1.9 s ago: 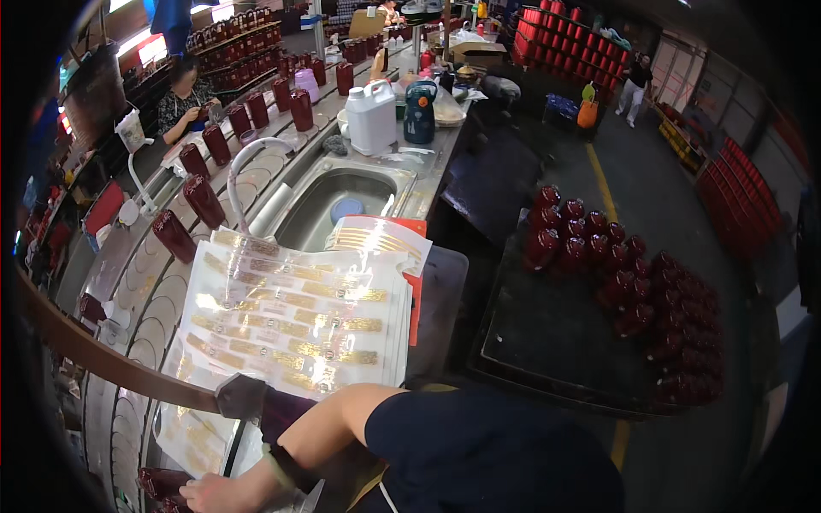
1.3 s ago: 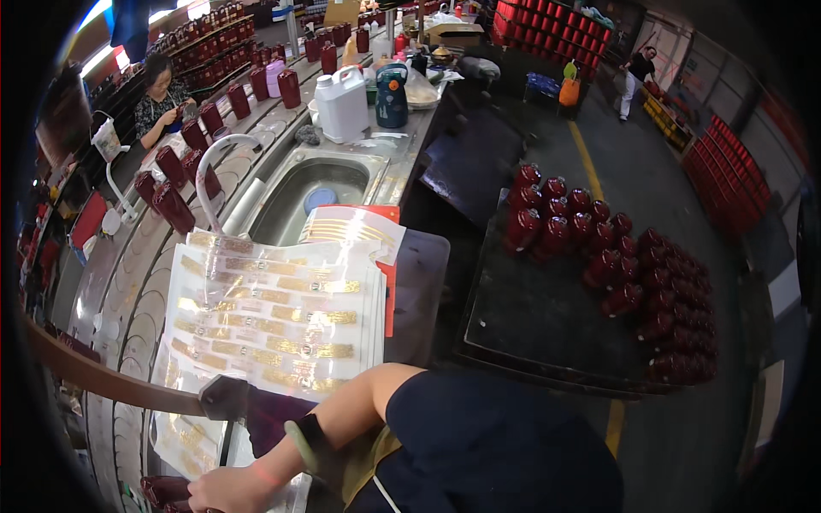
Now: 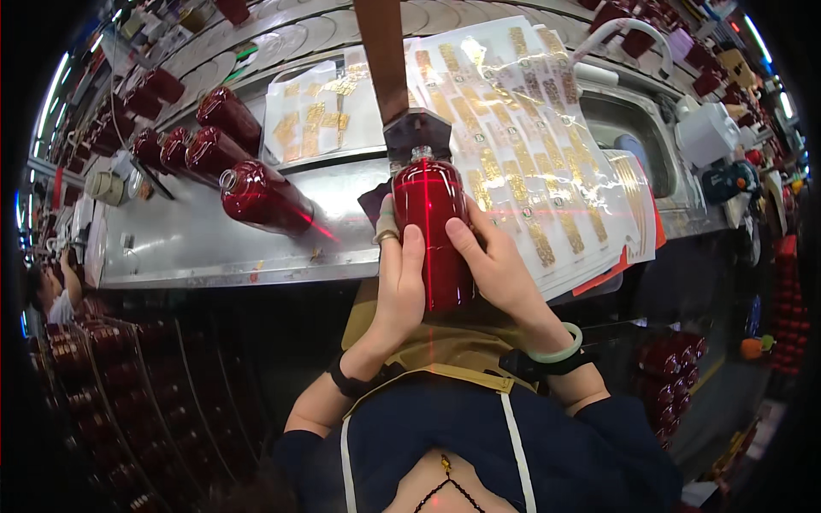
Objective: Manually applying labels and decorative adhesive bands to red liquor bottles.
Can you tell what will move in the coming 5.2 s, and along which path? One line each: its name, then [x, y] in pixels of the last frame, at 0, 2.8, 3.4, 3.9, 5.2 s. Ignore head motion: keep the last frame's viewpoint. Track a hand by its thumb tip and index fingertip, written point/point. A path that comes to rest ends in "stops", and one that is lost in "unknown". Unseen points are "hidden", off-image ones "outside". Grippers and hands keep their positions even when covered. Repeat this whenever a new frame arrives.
red glass liquor bottle: [432, 231] [432, 196] [425, 197] [425, 200] [419, 201]
left hand: [404, 224]/[402, 192] [229, 278]/[245, 215] [427, 267]/[384, 197] [435, 256]/[389, 195] [420, 261]/[396, 216]
right hand: [451, 223]/[453, 193] [632, 166]/[645, 168] [643, 169]/[646, 176] [655, 165]/[654, 173] [454, 257]/[463, 263]

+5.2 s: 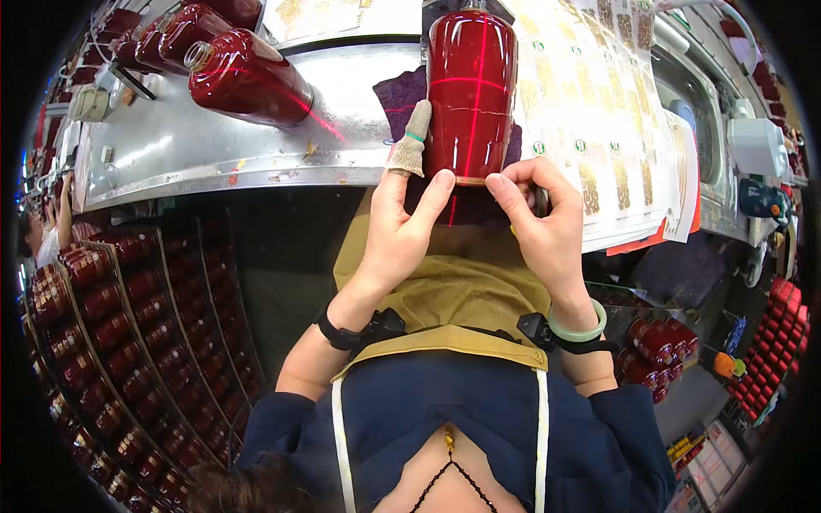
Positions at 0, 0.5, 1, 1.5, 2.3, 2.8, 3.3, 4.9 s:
right hand: [492, 179]/[501, 188] [490, 182]/[500, 186] [488, 183]/[500, 188] [487, 182]/[500, 185] [486, 181]/[499, 186] [510, 185]/[516, 188] [506, 185]/[514, 189] [516, 184]/[525, 191]

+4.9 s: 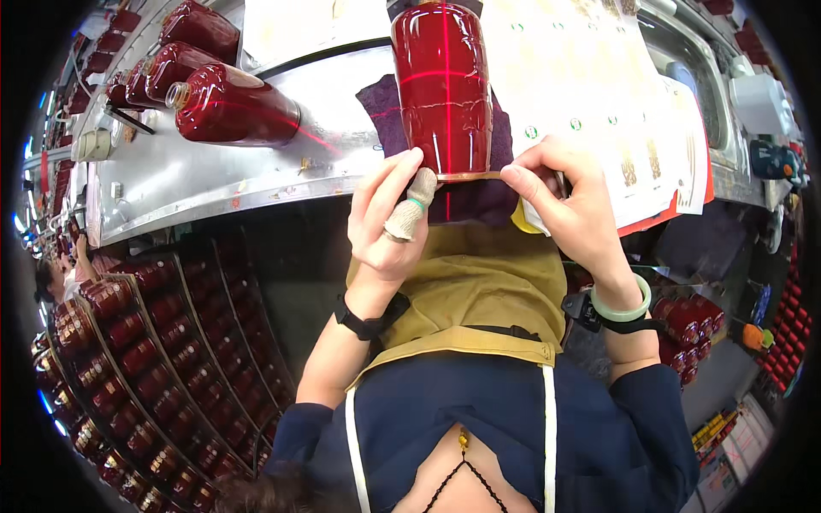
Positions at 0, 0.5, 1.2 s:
left hand: [423, 176]/[418, 163] [439, 172]/[436, 160] [439, 177]/[429, 153]

